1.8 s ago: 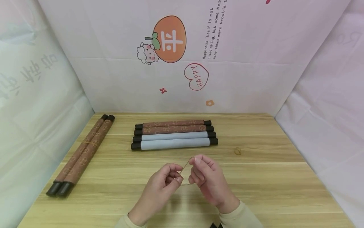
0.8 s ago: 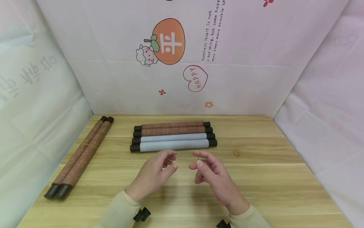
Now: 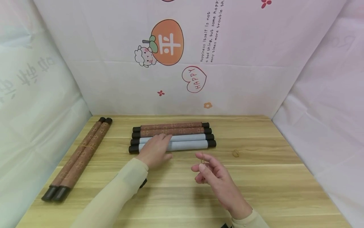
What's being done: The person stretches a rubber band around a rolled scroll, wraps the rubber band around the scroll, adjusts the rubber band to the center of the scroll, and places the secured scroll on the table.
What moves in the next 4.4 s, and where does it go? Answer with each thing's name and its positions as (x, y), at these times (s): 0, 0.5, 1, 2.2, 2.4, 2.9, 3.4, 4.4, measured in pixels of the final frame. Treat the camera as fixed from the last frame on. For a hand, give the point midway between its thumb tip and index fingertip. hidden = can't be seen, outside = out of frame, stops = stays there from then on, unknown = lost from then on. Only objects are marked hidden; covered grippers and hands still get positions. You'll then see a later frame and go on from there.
light blue rolled scroll: (173, 143) (174, 143) (175, 143) (175, 147) (175, 148) (174, 149) (172, 151) (169, 155)
left hand: (176, 145) (176, 144) (175, 144) (177, 147) (180, 148) (181, 149) (176, 152) (179, 155)

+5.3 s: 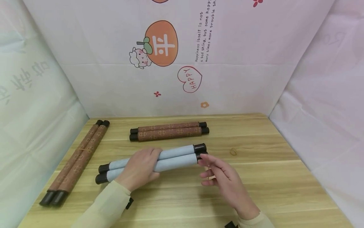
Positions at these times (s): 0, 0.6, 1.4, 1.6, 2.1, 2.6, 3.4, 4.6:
light blue rolled scroll: (157, 163) (156, 167) (159, 172) (160, 172) (160, 175) (159, 177) (154, 171) (151, 169)
thin tan rubber band: (206, 165) (212, 164) (203, 169) (203, 169) (202, 171) (199, 175) (194, 166) (188, 167)
left hand: (164, 161) (169, 165) (175, 172) (178, 171) (190, 173) (192, 175) (182, 162) (176, 153)
right hand: (209, 159) (213, 157) (201, 169) (201, 170) (202, 172) (200, 174) (201, 174) (196, 191)

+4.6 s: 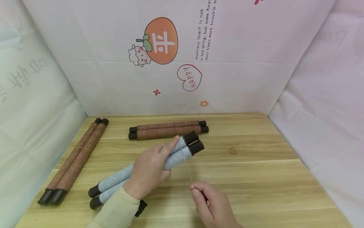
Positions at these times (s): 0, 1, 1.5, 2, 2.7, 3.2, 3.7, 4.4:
light blue rolled scroll: (150, 168) (150, 157) (155, 164) (155, 169) (147, 172) (142, 173) (141, 175) (141, 177)
thin tan rubber band: (188, 166) (185, 148) (196, 165) (192, 171) (189, 176) (194, 170) stops
left hand: (176, 152) (169, 143) (177, 155) (179, 164) (179, 169) (183, 166) stops
right hand: (196, 190) (218, 184) (216, 167) (211, 159) (207, 156) (198, 161) (197, 162) (193, 164)

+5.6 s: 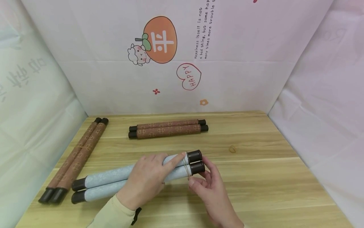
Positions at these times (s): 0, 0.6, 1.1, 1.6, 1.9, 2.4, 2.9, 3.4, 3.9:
light blue rolled scroll: (138, 178) (137, 179) (138, 180) (143, 182) (146, 182) (149, 184) (152, 181) (161, 177) (166, 174)
left hand: (179, 168) (177, 168) (173, 168) (177, 174) (179, 174) (182, 172) (185, 173) (170, 173) (151, 173)
right hand: (199, 168) (200, 169) (195, 168) (198, 169) (199, 169) (195, 174) (192, 174) (198, 174) (203, 170)

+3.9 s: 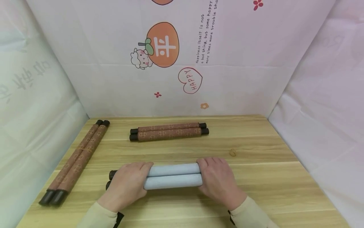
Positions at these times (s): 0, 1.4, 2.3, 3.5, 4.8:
light blue rolled scroll: (167, 177) (166, 178) (168, 182) (169, 184) (175, 186)
left hand: (152, 175) (151, 177) (154, 181) (153, 183) (160, 186)
right hand: (204, 173) (208, 175) (195, 182) (206, 179) (192, 185)

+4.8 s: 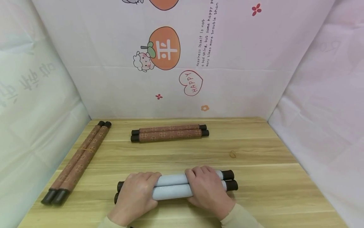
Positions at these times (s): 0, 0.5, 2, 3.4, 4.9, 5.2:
left hand: (160, 186) (165, 187) (162, 181) (167, 182) stops
right hand: (193, 185) (184, 188) (197, 180) (180, 184) (186, 182) (181, 184)

